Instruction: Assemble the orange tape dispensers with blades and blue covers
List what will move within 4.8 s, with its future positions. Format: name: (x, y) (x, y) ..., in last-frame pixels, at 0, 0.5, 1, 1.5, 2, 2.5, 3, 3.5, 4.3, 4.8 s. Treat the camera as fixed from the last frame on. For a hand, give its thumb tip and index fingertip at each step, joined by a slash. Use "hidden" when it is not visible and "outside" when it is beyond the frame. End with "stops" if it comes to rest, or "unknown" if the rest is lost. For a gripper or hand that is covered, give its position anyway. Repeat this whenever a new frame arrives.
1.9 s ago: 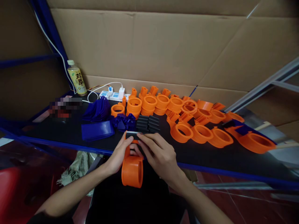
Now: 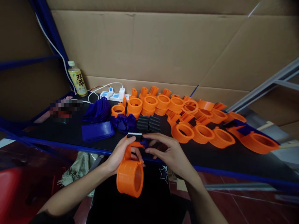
orange tape dispenser body: (130, 169) (129, 173) (129, 176) (130, 175) (131, 174) (128, 172) (128, 170) (133, 153) (137, 155) (139, 157)
serrated metal blade: (135, 133) (136, 135) (137, 137) (142, 136) hidden hidden hidden hidden hidden hidden
black plastic insert: (135, 138) (136, 140) (136, 142) (140, 141) (134, 144) hidden hidden hidden hidden hidden
small blue side cap: (144, 143) (144, 145) (143, 149) (147, 149) (138, 152) (128, 150) (124, 149) (114, 138) (119, 139) (122, 140)
curved blue cover: hidden hidden hidden hidden hidden hidden hidden (128, 119) (142, 139) (143, 141)
left hand: (135, 137)/(137, 142) (136, 142)/(139, 141) (140, 147)/(140, 142) (140, 152)/(142, 134) (145, 154)/(140, 138) (132, 150)/(136, 138) (127, 147)/(133, 137) (122, 136)/(118, 128) (123, 137)/(121, 126) (127, 140)/(123, 128)
right hand: (147, 148)/(143, 136) (147, 150)/(144, 139) (148, 152)/(144, 143) (150, 154)/(154, 133) (145, 161)/(140, 142) (115, 120)/(112, 117) (106, 119)/(107, 121) (145, 118)/(140, 110) (151, 155)/(148, 138) (151, 158)/(149, 141)

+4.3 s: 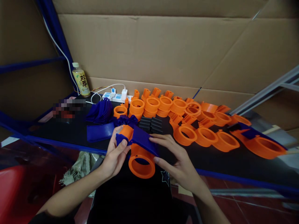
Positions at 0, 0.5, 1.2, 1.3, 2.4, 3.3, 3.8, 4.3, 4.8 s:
orange tape dispenser body: (139, 157) (141, 158) (139, 160) (139, 160) (161, 158) (253, 146) (252, 144) (248, 142) (248, 142)
orange tape dispenser body: (225, 140) (225, 140) (225, 140) (225, 140) (225, 140) (225, 140) (225, 140) (230, 139) (172, 169)
small blue side cap: (121, 140) (124, 141) (128, 158) (128, 158) (140, 137) hidden hidden hidden hidden
curved blue cover: (145, 140) (146, 143) (148, 161) (148, 162) (154, 140) (252, 133) (250, 131) (248, 130) (248, 130)
left hand: (125, 138)/(123, 127) (130, 141)/(125, 129) (137, 164)/(133, 134) (136, 165)/(135, 134) (139, 147)/(136, 129) (144, 148)/(150, 145) (145, 148)/(151, 147) (145, 148)/(151, 149) (147, 156)/(153, 140)
right hand: (153, 157)/(150, 140) (153, 159)/(151, 143) (149, 150)/(150, 147) (150, 150)/(151, 148) (162, 172)/(172, 147) (245, 145)/(258, 140) (247, 143)/(248, 137) (229, 146)/(228, 142) (185, 189)/(182, 181)

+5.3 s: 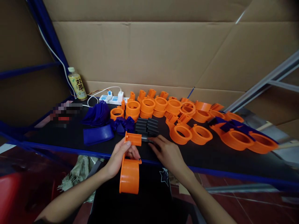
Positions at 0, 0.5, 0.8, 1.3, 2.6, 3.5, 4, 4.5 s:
orange tape dispenser body: (130, 168) (133, 169) (134, 168) (135, 169) (137, 172) (133, 172) (134, 169) (135, 168)
serrated metal blade: hidden (146, 139) (149, 137) (146, 137) (141, 138) (140, 137) (138, 135) (137, 134)
left hand: (130, 139)/(135, 149) (134, 142)/(138, 147) (135, 142)/(139, 145) (138, 144)/(140, 145) (141, 148)/(143, 147) (138, 144)/(141, 147) (136, 141)/(139, 146) (136, 141)/(139, 147)
right hand: (152, 142)/(149, 140) (152, 139)/(150, 139) (154, 135)/(155, 137) (154, 136)/(155, 138) (147, 139)/(147, 141) (150, 135)/(149, 131) (159, 133)/(159, 130) (159, 133)/(159, 130)

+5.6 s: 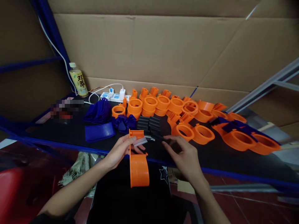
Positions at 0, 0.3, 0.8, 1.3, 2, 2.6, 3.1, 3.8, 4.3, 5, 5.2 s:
orange tape dispenser body: (138, 163) (139, 163) (139, 164) (139, 168) (138, 165) (140, 164) (137, 166) (131, 164) (127, 163) (129, 159) (131, 159)
serrated metal blade: (140, 142) (141, 142) (143, 143) (145, 137) (139, 131) (139, 131) (138, 133) (135, 130) (126, 130) (125, 127) (127, 127)
black plastic insert: (158, 138) (159, 143) hidden hidden (158, 142) (149, 136) (138, 137) (134, 134) (129, 133) (127, 131) (129, 131)
small blue side cap: hidden hidden hidden hidden hidden hidden hidden hidden hidden (133, 118) (138, 129)
left hand: (137, 137)/(142, 140) (137, 136)/(141, 141) (139, 137)/(144, 139) (143, 143)/(145, 144) (138, 138)/(143, 142) (139, 139)/(142, 138) (140, 141)/(141, 138) (135, 135)/(138, 137) (125, 131)/(138, 144) (122, 127)/(135, 139) (124, 127)/(136, 137)
right hand: (164, 142)/(164, 138) (165, 146)/(165, 142) (154, 145)/(150, 144) (155, 138)/(154, 139) (164, 143)/(162, 137) (156, 140)/(153, 134) (147, 141)/(144, 135) (148, 140)/(141, 135) (122, 117)/(122, 115) (139, 117)/(137, 117) (144, 133)/(140, 130)

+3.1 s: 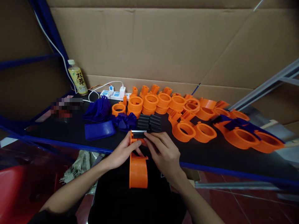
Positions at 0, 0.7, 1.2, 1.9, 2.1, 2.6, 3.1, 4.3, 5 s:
orange tape dispenser body: (138, 164) (132, 163) (128, 162) (129, 158) (131, 157) (129, 160) (129, 160) (128, 164) (131, 166)
serrated metal blade: (139, 131) (135, 129) (127, 128) (126, 125) (127, 125) (128, 127) (131, 127) (131, 129) (133, 131)
black plastic insert: (139, 135) (135, 133) (129, 132) (127, 129) (129, 129) (130, 131) (133, 131) (131, 133) (133, 136)
small blue side cap: hidden hidden hidden (133, 116) (138, 128) (137, 128) (139, 131) (143, 135) (141, 138)
left hand: (141, 140)/(141, 136) (135, 134)/(138, 135) (125, 129)/(138, 143) (122, 125)/(135, 138) (124, 125)/(136, 135) (129, 128)/(136, 138) (132, 129)/(136, 138) (133, 134)/(137, 135) (138, 140)/(136, 137)
right hand: (148, 140)/(144, 133) (149, 139)/(141, 133) (122, 115)/(123, 113) (139, 115)/(138, 115) (145, 131)/(141, 128) (144, 137)/(138, 131) (145, 133)/(137, 123) (142, 140)/(139, 125) (142, 144)/(139, 128)

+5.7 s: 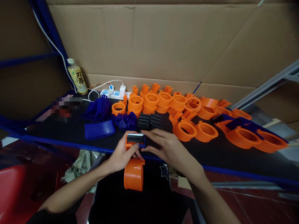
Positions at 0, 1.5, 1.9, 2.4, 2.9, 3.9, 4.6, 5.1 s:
orange tape dispenser body: (134, 167) (129, 163) (127, 163) (128, 163) (128, 163) (133, 152) (138, 156) (137, 156)
serrated metal blade: (135, 134) hidden hidden hidden hidden hidden hidden (122, 138)
black plastic insert: (135, 138) (127, 136) (126, 134) (127, 134) (127, 133) hidden hidden hidden
small blue side cap: (143, 142) (132, 142) (130, 140) (131, 138) (132, 137) (122, 133) (124, 139) (127, 149)
curved blue cover: hidden hidden hidden (102, 105) (111, 108) (147, 117) (141, 140) (144, 147)
left hand: (141, 142)/(138, 135) (139, 142)/(135, 132) (138, 141)/(135, 133) (137, 138)/(135, 132) (139, 138)/(136, 133) (126, 129)/(129, 121) (123, 134)/(123, 122) (137, 151)/(124, 121)
right hand: (145, 146)/(140, 132) (136, 151)/(133, 130) (115, 103)/(115, 99) (102, 99)/(102, 88) unknown

